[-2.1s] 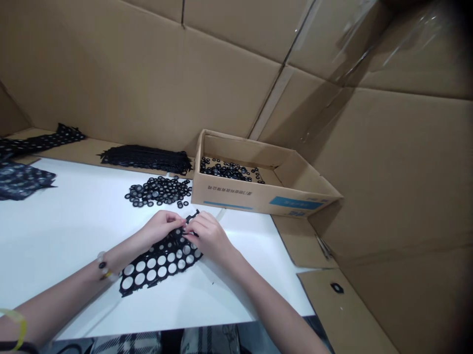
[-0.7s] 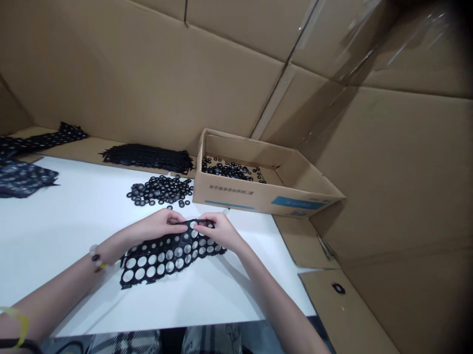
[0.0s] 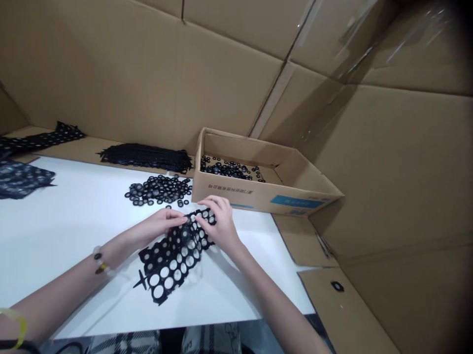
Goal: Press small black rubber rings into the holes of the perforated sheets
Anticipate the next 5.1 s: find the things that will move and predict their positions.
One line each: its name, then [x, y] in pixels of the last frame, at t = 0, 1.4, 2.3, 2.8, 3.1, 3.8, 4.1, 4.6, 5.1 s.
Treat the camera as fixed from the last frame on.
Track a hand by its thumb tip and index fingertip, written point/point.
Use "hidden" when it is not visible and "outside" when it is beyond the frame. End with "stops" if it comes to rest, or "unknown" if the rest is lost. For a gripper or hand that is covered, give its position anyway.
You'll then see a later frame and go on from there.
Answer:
black perforated rubber sheet: [176, 253] [175, 254] [170, 248] [172, 246] [172, 247] [169, 247] [171, 244] [163, 264] [174, 251]
left hand: [191, 220]/[187, 231] [187, 235]/[183, 238] [189, 225]/[187, 230] [190, 225]/[186, 228] [190, 225]/[188, 228] [189, 218]/[178, 230] [187, 216]/[179, 227] [176, 250]/[181, 245] [186, 229]/[185, 229]
right hand: [195, 218]/[197, 209] [191, 226]/[190, 226] [192, 227]/[196, 220] [193, 227]/[196, 223] [195, 226]/[197, 232] [188, 225]/[192, 223] [186, 228]/[188, 234] [198, 218]/[196, 206] [192, 230]/[193, 232]

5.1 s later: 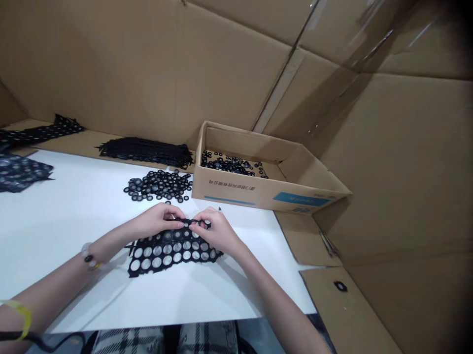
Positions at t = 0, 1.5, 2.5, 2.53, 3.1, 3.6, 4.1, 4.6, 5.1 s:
black perforated rubber sheet: [172, 248] [181, 245] [170, 252] [170, 251] [170, 250] [178, 238] [178, 240] [179, 236] [167, 254]
left hand: [185, 226]/[184, 226] [190, 220]/[184, 229] [184, 239]/[180, 239] [185, 238]/[180, 238] [188, 233]/[181, 236] [188, 214]/[178, 225] [188, 219]/[170, 226] [187, 220]/[178, 226] [167, 263]/[167, 261]
right hand: [190, 227]/[192, 229] [192, 218]/[191, 218] [189, 232]/[188, 231] [189, 232]/[188, 231] [194, 231]/[193, 233] [190, 221]/[193, 214] [185, 225]/[192, 227] [190, 224]/[187, 225] [203, 212]/[199, 199]

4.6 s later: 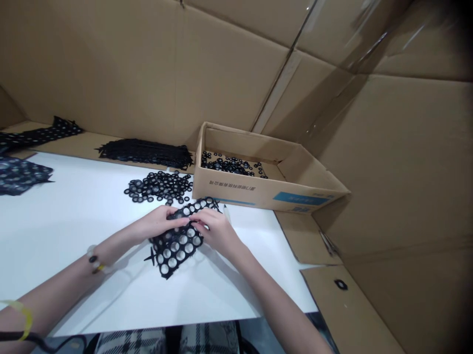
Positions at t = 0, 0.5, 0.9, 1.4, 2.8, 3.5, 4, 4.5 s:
black perforated rubber sheet: [181, 237] [169, 255] [174, 251] [180, 248] [179, 247] [171, 261] [184, 243] [183, 241]
left hand: [189, 221]/[180, 227] [170, 264]/[170, 262] [183, 233]/[176, 236] [187, 223]/[190, 229] [187, 223]/[183, 230] [177, 246]/[169, 252] [185, 233]/[182, 233] [187, 230]/[182, 233]
right hand: [192, 225]/[188, 225] [205, 213]/[200, 200] [190, 233]/[188, 230] [194, 224]/[192, 227] [189, 227]/[188, 225] [200, 215]/[195, 203] [192, 230]/[196, 232] [192, 225]/[191, 226]

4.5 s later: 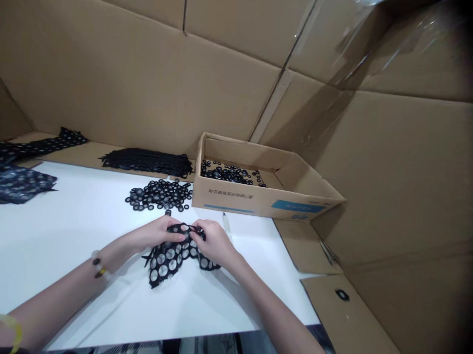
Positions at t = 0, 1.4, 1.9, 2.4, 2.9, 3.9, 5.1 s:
black perforated rubber sheet: [183, 249] [170, 278] [188, 255] [191, 253] [191, 248] [190, 261] [194, 247]
left hand: [187, 238]/[182, 241] [171, 261]/[166, 273] [182, 236]/[178, 240] [188, 231]/[188, 236] [188, 225]/[186, 234] [180, 247]/[179, 249] [189, 235]/[185, 236]
right hand: [192, 233]/[190, 234] [199, 224]/[193, 212] [194, 238]/[194, 240] [193, 231]/[192, 235] [190, 229]/[194, 224] [187, 238]/[187, 218] [193, 233]/[197, 239]

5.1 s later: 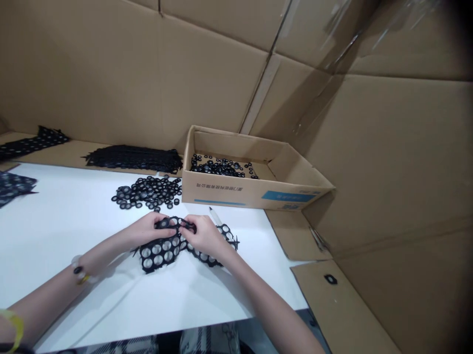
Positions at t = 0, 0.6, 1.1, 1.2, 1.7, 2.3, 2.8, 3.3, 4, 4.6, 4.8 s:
black perforated rubber sheet: [183, 243] [186, 242] [184, 237] [186, 236] [184, 235] [180, 253] [187, 241] [186, 237] [191, 244] [193, 248] [194, 249]
left hand: [177, 231]/[174, 232] [180, 231]/[179, 232] [177, 220]/[163, 232] [177, 221]/[162, 233] [175, 223]/[165, 235] [172, 236]/[164, 244] [174, 223]/[176, 226] [174, 219]/[180, 224] [170, 245]/[172, 238] [174, 232]/[169, 233] [175, 231]/[175, 233]
right hand: [182, 229]/[186, 234] [184, 229]/[184, 231] [173, 230]/[179, 227] [173, 231]/[178, 227] [178, 223]/[184, 226] [173, 233]/[172, 222] [179, 226]/[179, 228] [181, 221]/[183, 207] [191, 212]/[189, 201] [182, 232]/[184, 236] [183, 233]/[185, 237]

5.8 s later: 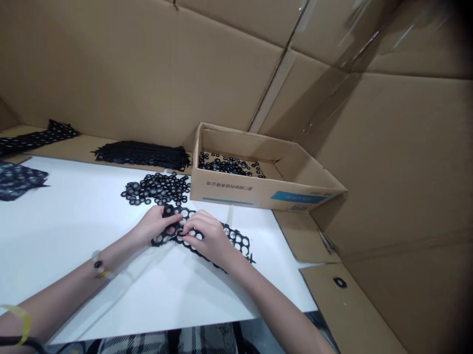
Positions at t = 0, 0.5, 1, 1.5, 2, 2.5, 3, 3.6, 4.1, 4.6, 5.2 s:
black perforated rubber sheet: [201, 234] [197, 254] [198, 252] [201, 254] [197, 255] [200, 257] [201, 251] [204, 250] [202, 250] [204, 249] [199, 250]
left hand: [186, 215]/[176, 227] [185, 234]/[175, 239] [187, 221]/[182, 226] [187, 224]/[180, 230] [185, 230]/[184, 232] [181, 249]/[180, 250] [185, 228]/[185, 229] [187, 226]/[177, 232] [188, 222]/[183, 232] [187, 232]/[186, 231] [188, 220]/[186, 225]
right hand: [183, 232]/[187, 236] [193, 220]/[193, 198] [190, 224]/[192, 233] [194, 224]/[190, 228] [186, 229]/[187, 225] [208, 208]/[206, 216] [192, 227]/[193, 230] [192, 226]/[195, 229] [190, 222]/[190, 225] [200, 214]/[195, 199] [190, 223]/[193, 227]

